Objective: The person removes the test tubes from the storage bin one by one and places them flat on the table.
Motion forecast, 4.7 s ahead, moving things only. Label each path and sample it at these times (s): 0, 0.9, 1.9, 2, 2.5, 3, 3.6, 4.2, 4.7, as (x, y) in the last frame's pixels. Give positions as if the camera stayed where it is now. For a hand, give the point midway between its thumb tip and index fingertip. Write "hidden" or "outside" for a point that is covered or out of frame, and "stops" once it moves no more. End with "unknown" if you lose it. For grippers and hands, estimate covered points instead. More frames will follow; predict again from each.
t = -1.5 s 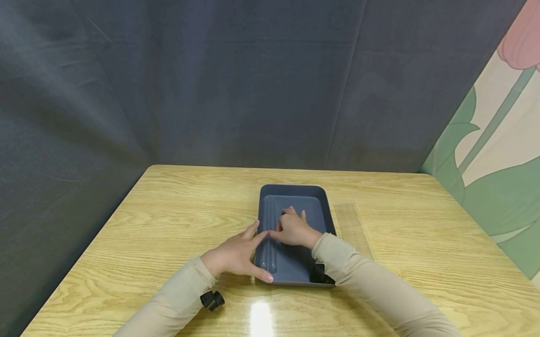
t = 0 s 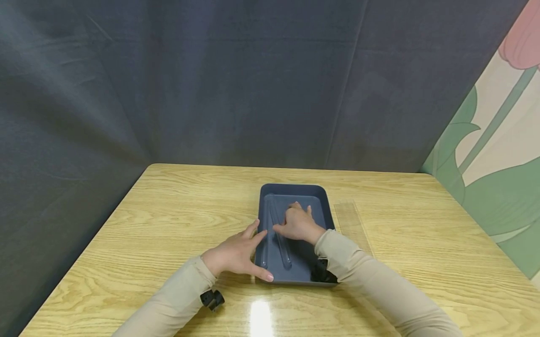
clear glass test tube: (278, 231) (279, 229) (285, 222) (286, 222) (290, 221) (294, 221) (298, 222) (302, 223) (306, 222)
right hand: (286, 232) (287, 229) (292, 227) (293, 227) (297, 226) (302, 226) (307, 226) (310, 226) (315, 225)

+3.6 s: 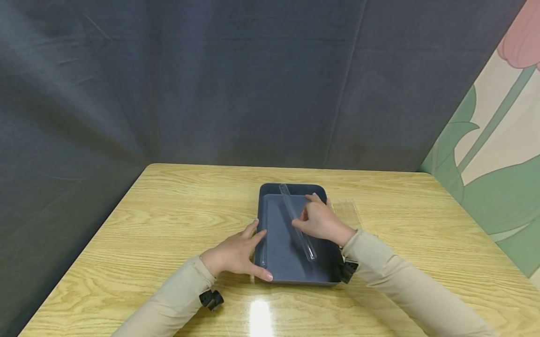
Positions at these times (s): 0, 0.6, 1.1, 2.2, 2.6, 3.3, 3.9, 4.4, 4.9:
clear glass test tube: (297, 222) (301, 222) (305, 222) (314, 222) (318, 223) (325, 223) (331, 223) (335, 224) (337, 225)
right hand: (306, 225) (310, 226) (315, 225) (324, 225) (327, 225) (335, 226) (339, 226) (341, 227) (343, 228)

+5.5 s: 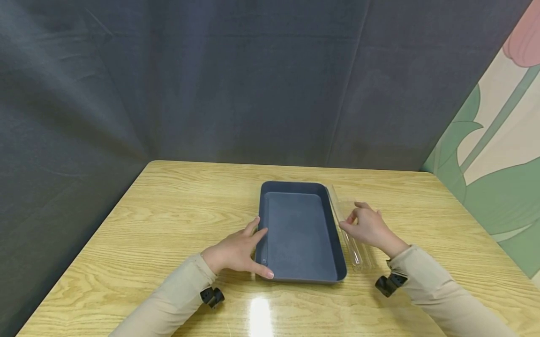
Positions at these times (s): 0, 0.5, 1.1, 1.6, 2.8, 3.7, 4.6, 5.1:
clear glass test tube: (343, 225) (348, 226) (355, 227) (361, 227) (371, 231) (373, 233) stops
right hand: (351, 227) (356, 228) (362, 229) (368, 230) (378, 232) stops

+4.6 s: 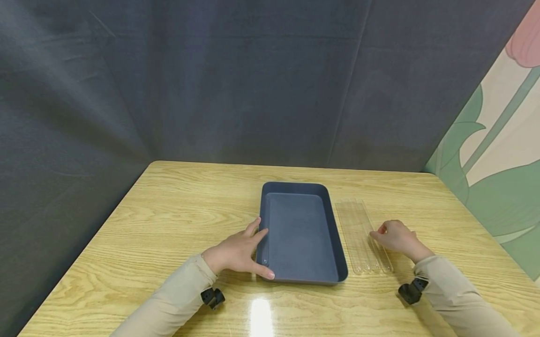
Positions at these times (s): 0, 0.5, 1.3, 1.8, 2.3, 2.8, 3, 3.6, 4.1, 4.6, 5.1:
right hand: (382, 236) (381, 233) (374, 223) (363, 216) (351, 211) (338, 209) (334, 208) (319, 210) (309, 212) (300, 216) (294, 218)

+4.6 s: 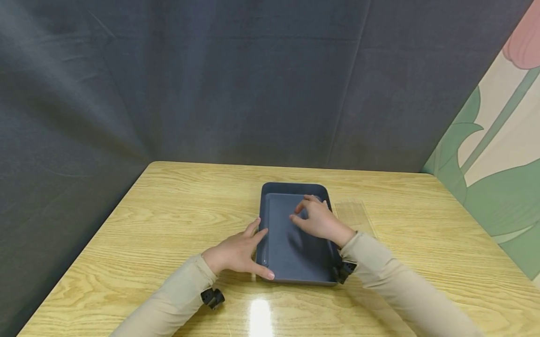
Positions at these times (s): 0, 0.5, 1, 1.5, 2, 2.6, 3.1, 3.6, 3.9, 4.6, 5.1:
clear glass test tube: (266, 229) (266, 229) (266, 229) (266, 229) (266, 229) (267, 230) (268, 230) (270, 231) (273, 231) (279, 229) (281, 226)
right hand: (299, 216) (293, 218) (290, 219) (283, 224) (276, 230) (275, 233) (276, 235) (279, 237) (281, 236) (286, 232) (289, 230)

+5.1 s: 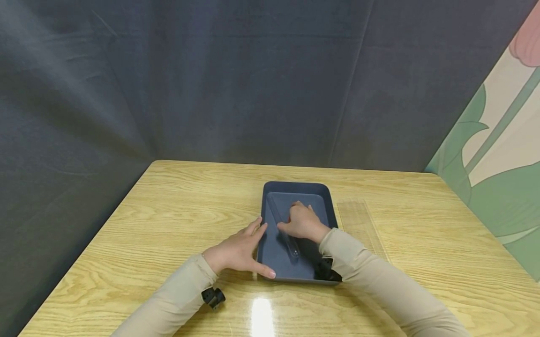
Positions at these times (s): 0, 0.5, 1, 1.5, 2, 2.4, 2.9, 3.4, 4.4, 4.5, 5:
clear glass test tube: (283, 226) (284, 222) (285, 218) (289, 217) (294, 215) (296, 215) (299, 213) (303, 213) (310, 213) (312, 213) (317, 215)
right hand: (291, 229) (292, 226) (294, 224) (299, 222) (304, 221) (306, 221) (310, 221) (314, 220) (321, 220) (324, 219) (327, 220)

